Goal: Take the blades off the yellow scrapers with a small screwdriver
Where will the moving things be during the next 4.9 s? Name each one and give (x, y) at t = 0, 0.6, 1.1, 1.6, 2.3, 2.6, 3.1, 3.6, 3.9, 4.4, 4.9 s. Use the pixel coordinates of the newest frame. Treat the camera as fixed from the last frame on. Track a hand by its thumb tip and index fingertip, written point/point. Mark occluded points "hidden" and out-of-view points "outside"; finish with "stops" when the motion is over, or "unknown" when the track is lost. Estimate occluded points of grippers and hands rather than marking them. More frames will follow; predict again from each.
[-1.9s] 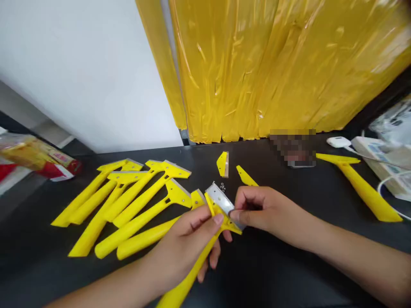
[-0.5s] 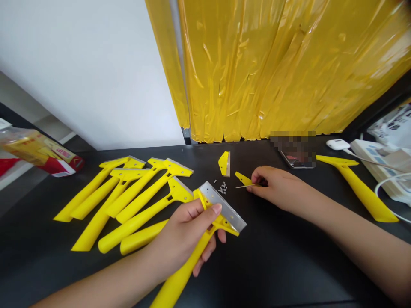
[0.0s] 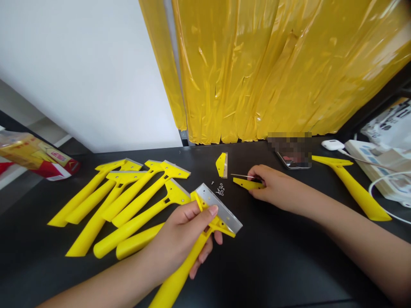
yellow scraper handle: (190, 258) (194, 266) (195, 274) (194, 268) (179, 248) (179, 250) (180, 250) (181, 248) (180, 248) (180, 248) (168, 232)
metal scraper blade: (220, 208) (226, 214) (225, 204) (221, 200) (202, 184) (201, 182) (201, 182) (202, 182) (202, 183) (201, 182) (178, 167)
yellow blade clamp plate: (248, 184) (235, 210) (225, 221) (219, 215) (199, 192) (198, 192) (198, 192) (200, 191) (200, 192) (198, 191) (176, 177)
small thin screwdriver: (244, 176) hidden hidden hidden (249, 205) (245, 210) (246, 209) (246, 207) (242, 209) (241, 207) (254, 213)
left hand: (220, 204)/(220, 225) (226, 211)/(226, 231) (222, 208)/(231, 227) (226, 208)/(221, 225) (206, 191)/(202, 208) (205, 190)/(203, 208) (206, 191)/(202, 208) (206, 191)/(202, 207) (206, 191)/(202, 208) (205, 190)/(201, 206) (185, 177)/(189, 197)
right hand: (252, 191)/(251, 184) (228, 207)/(243, 214) (218, 226)/(243, 221) (226, 213)/(236, 222) (244, 195)/(224, 189) (245, 198)/(222, 190) (246, 199)/(225, 190) (245, 198)/(226, 189) (240, 196)/(226, 193) (236, 196)/(230, 197) (236, 199)/(237, 202)

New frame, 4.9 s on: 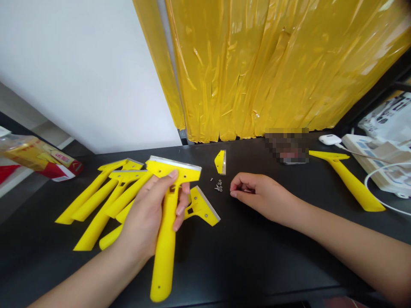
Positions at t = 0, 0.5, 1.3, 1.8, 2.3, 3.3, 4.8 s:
yellow scraper handle: (168, 224) (190, 246) (196, 256) (195, 257) (196, 255) (189, 220) (217, 243)
metal scraper blade: (175, 163) (208, 187) (216, 191) (218, 193) (219, 194) (220, 199) (241, 193)
yellow blade clamp plate: (173, 172) (205, 196) (211, 201) (212, 202) (214, 202) (204, 213) hidden
small thin screwdriver: (250, 206) (272, 212) (250, 189) (246, 192) (246, 196) (273, 201) (254, 179)
left hand: (183, 173)/(187, 191) (209, 196)/(210, 210) (219, 204)/(219, 223) (218, 205)/(216, 221) (222, 208)/(219, 223) (209, 219)/(209, 209) (239, 209)/(235, 210)
right hand: (234, 194)/(234, 197) (230, 212)/(231, 218) (219, 214)/(227, 204) (219, 218)/(227, 216) (220, 220)/(228, 219) (239, 205)/(237, 236) (234, 194)/(235, 212)

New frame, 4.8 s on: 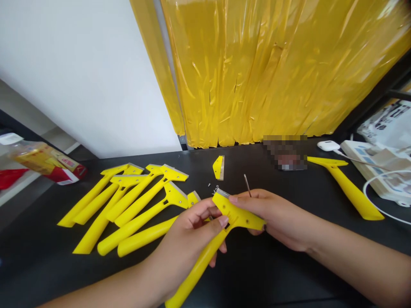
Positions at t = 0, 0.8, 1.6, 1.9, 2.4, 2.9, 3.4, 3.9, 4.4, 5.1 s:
yellow scraper handle: (209, 250) (207, 241) (206, 245) (202, 246) (221, 260) (204, 247) (203, 237) (193, 235) (197, 253) (197, 260)
metal scraper blade: (234, 199) (226, 193) (225, 195) (227, 196) (234, 190) (230, 198) (239, 183) (234, 197) (221, 212) (225, 217)
yellow blade clamp plate: hidden hidden hidden hidden (232, 194) (243, 207) (235, 185) (257, 226) (244, 251) (252, 256)
small thin screwdriver: (247, 186) (247, 182) (242, 183) (242, 182) (239, 175) (237, 180) (245, 166) hidden hidden hidden
left hand: (232, 216)/(229, 217) (224, 208)/(224, 202) (224, 215)/(228, 210) (222, 212)/(222, 216) (236, 238)/(236, 248) (224, 214)/(226, 217) (208, 200)/(227, 221) (217, 205)/(215, 210) (222, 210)/(221, 230) (225, 219)/(217, 244)
right hand: (227, 201)/(229, 218) (227, 199)/(220, 204) (228, 199)/(222, 208) (230, 201)/(224, 208) (229, 189)/(225, 190) (230, 203)/(220, 198) (234, 182)/(230, 180) (236, 200)/(256, 213) (221, 220)/(254, 229) (224, 226)/(250, 233)

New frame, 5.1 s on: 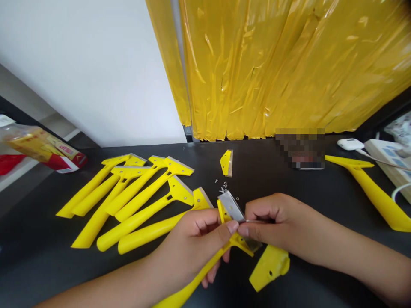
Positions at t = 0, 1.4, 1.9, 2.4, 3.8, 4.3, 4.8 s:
yellow scraper handle: (205, 267) (204, 267) (206, 270) (208, 272) (200, 260) stops
metal scraper blade: (238, 219) (240, 220) (236, 219) (235, 220) (224, 207) (225, 209) (225, 211)
yellow blade clamp plate: (270, 267) (273, 260) (272, 259) (267, 261) (245, 201) (239, 199) (236, 206)
small thin screwdriver: hidden hidden hidden hidden (290, 196) (272, 190) (268, 193)
left hand: (238, 222)/(228, 248) (235, 214)/(225, 243) (238, 221)/(227, 242) (241, 222)/(231, 244) (228, 204)/(222, 230) (228, 208)/(222, 234) (227, 209)/(223, 235)
right hand: (236, 230)/(266, 239) (241, 229)/(258, 236) (237, 230)/(254, 234) (233, 226)/(252, 239) (246, 205)/(239, 195) (239, 201)/(242, 205) (238, 204)/(240, 209)

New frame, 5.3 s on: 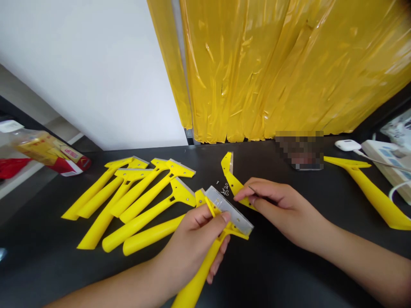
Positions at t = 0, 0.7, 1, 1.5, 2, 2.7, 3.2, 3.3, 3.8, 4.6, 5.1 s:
metal scraper blade: (230, 210) (236, 219) (234, 215) (232, 216) (236, 216) (230, 203) (229, 201) (228, 201) (230, 205) (232, 208) (230, 205)
yellow blade clamp plate: (240, 192) (237, 196) (235, 197) (232, 210) (229, 211) (228, 216) (227, 213) stops
small thin screwdriver: (259, 192) (249, 193) (249, 190) (247, 193) (245, 195) (244, 199) stops
left hand: (231, 210)/(227, 234) (237, 219)/(235, 237) (236, 215)/(231, 238) (233, 213)/(231, 234) (231, 220)/(233, 236) (228, 210)/(225, 231) stops
right hand: (243, 197)/(236, 205) (233, 213)/(241, 221) (238, 203)/(237, 211) (235, 219)/(247, 220) (230, 219)/(247, 217) (230, 218)/(239, 220) (233, 209)/(240, 219) (234, 207)/(239, 218) (235, 211)/(242, 223) (237, 213)/(243, 223) (235, 209)/(243, 219)

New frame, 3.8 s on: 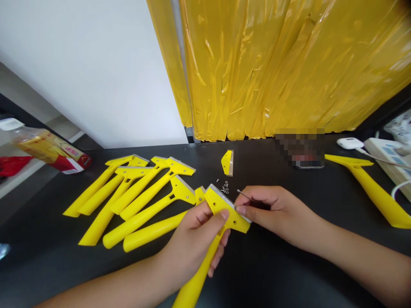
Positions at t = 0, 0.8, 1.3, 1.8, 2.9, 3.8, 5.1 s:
metal scraper blade: (229, 203) (232, 205) (230, 202) (232, 205) (235, 194) (236, 196) (238, 193)
small thin screwdriver: (247, 197) (248, 198) (247, 198) (247, 198) (253, 185) hidden (255, 185)
left hand: (229, 207)/(225, 228) (229, 208)/(223, 226) (230, 208)/(223, 226) (231, 210)/(225, 226) (237, 213)/(229, 228) (236, 216)/(237, 226) (230, 214)/(239, 207)
right hand: (235, 208)/(241, 220) (236, 211)/(242, 220) (235, 207)/(242, 217) (236, 211)/(244, 221) (242, 196)/(248, 207) (239, 203)/(249, 213) (241, 201)/(248, 212)

